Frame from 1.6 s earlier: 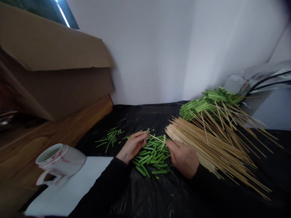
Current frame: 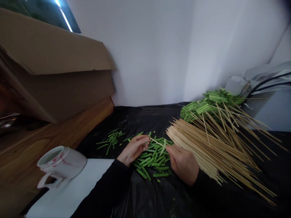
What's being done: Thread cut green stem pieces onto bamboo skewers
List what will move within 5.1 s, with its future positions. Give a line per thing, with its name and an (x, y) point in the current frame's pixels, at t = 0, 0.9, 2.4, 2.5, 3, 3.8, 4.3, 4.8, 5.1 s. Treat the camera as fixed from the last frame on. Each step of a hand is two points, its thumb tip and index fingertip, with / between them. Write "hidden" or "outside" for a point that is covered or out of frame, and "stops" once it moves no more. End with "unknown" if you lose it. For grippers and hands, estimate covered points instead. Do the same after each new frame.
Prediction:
cut green stem piece: (150, 136) (150, 136) (163, 140) (163, 141) (161, 142) (163, 141) (161, 143) stops
left hand: (150, 139)/(149, 138) (151, 139)/(149, 138) (147, 149)/(146, 148) (145, 151)/(144, 150) (143, 158)/(144, 155) (145, 136)/(146, 132) stops
right hand: (171, 151)/(167, 153) (170, 151)/(166, 155) (173, 147)/(167, 144) (172, 148)/(166, 144) stops

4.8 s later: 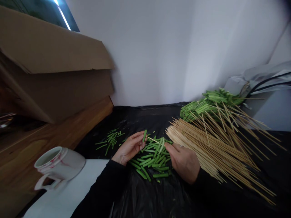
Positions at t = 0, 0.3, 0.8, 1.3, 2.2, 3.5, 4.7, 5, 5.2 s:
cut green stem piece: (145, 136) (145, 135) (146, 135) (145, 135) (145, 136) (148, 136) (149, 137) (153, 140) (154, 140)
left hand: (144, 136)/(145, 133) (144, 136)/(145, 133) (145, 137)/(145, 133) (145, 136)/(146, 133) (146, 138)/(146, 135) (148, 139)/(147, 138) (150, 141)/(149, 140) (154, 143)/(152, 145) (154, 144)/(152, 145)
right hand: (172, 150)/(164, 145) (171, 150)/(165, 145) (172, 150)/(165, 145) (171, 150)/(164, 145) (171, 151)/(164, 146) (170, 152)/(164, 149) (169, 153)/(163, 151) stops

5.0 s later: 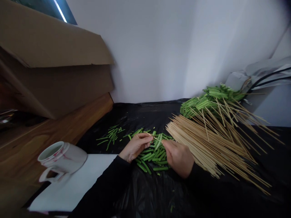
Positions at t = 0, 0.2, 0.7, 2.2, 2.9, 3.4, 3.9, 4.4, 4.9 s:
cut green stem piece: (158, 140) (158, 141) (158, 141) (163, 137) (161, 139) stops
cut green stem piece: (154, 135) (154, 135) (155, 136) (161, 135) (159, 138) stops
left hand: (154, 138)/(153, 140) (154, 139)/(152, 140) (156, 141)/(154, 141) (152, 142)/(152, 142) (146, 131)/(146, 131) (146, 132)/(147, 130) (147, 133)/(146, 131) (148, 134)/(148, 132) (148, 135)/(148, 133)
right hand: (167, 146)/(161, 145) (167, 146)/(161, 146) (166, 146)/(162, 148) (172, 143)/(166, 140) (170, 145)/(164, 143) (170, 145)/(164, 143) stops

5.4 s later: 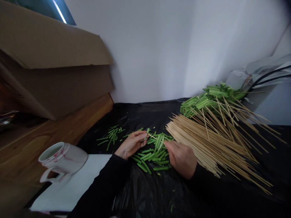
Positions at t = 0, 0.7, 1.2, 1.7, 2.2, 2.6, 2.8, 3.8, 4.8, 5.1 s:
bamboo skewer: (156, 139) (157, 140) (159, 132) (159, 133) (158, 134) (158, 134) (158, 134) (157, 136) stops
cut green stem piece: (148, 132) (154, 136) (159, 131) (158, 133) (158, 133) (158, 133) (158, 133) (156, 135) stops
left hand: (147, 135)/(147, 133) (154, 140)/(153, 138) (149, 137)/(148, 138) (150, 142)/(151, 141) (154, 145)/(154, 143) (149, 136)/(151, 135) (147, 133)/(148, 131) stops
right hand: (169, 147)/(164, 145) (168, 146)/(163, 146) (174, 141)/(168, 138) (173, 142)/(167, 139) (173, 142)/(166, 140) (172, 142)/(166, 139) (172, 142)/(166, 140) (170, 144)/(165, 142) stops

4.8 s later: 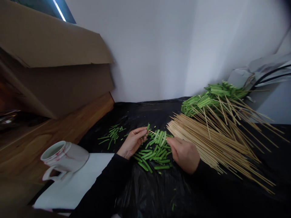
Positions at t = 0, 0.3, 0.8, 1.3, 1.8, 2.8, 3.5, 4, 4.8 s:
bamboo skewer: (158, 135) (158, 136) (158, 136) (158, 137) (158, 137) (159, 138) (162, 131) (161, 132) (160, 133)
cut green stem piece: (148, 128) (149, 129) (149, 130) (149, 130) (150, 130) (155, 135) (159, 128) (158, 130) (157, 131)
left hand: (148, 131)/(148, 129) (148, 132)/(148, 129) (149, 133)/(148, 131) (149, 133)/(148, 131) (150, 134)/(148, 132) (154, 136)/(153, 136) (155, 141)/(155, 142) (153, 142)/(154, 142) (150, 132)/(150, 129)

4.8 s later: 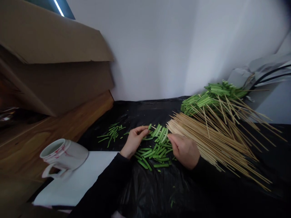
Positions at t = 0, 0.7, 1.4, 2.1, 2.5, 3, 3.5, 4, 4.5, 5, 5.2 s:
cut green stem piece: (149, 128) (148, 128) (149, 128) (150, 128) (151, 129) (151, 129) (153, 133) (156, 129) stops
cut green stem piece: hidden hidden hidden hidden hidden hidden hidden hidden hidden (152, 138) (147, 129)
left hand: (150, 130)/(150, 127) (148, 129)/(151, 127) (149, 130)/(150, 129) (150, 130)/(151, 129) (151, 131)/(152, 131) (151, 132)/(152, 132) (153, 133)/(152, 134) (157, 138)/(155, 138) (158, 150)/(156, 150) (153, 135)/(151, 133) (148, 130)/(149, 127)
right hand: (172, 139)/(167, 139) (171, 141)/(166, 141) (170, 141)/(166, 141) (170, 142)/(165, 141) (170, 142)/(166, 144) (170, 143)/(165, 143) (170, 143)/(165, 144) (173, 139)/(168, 139) stops

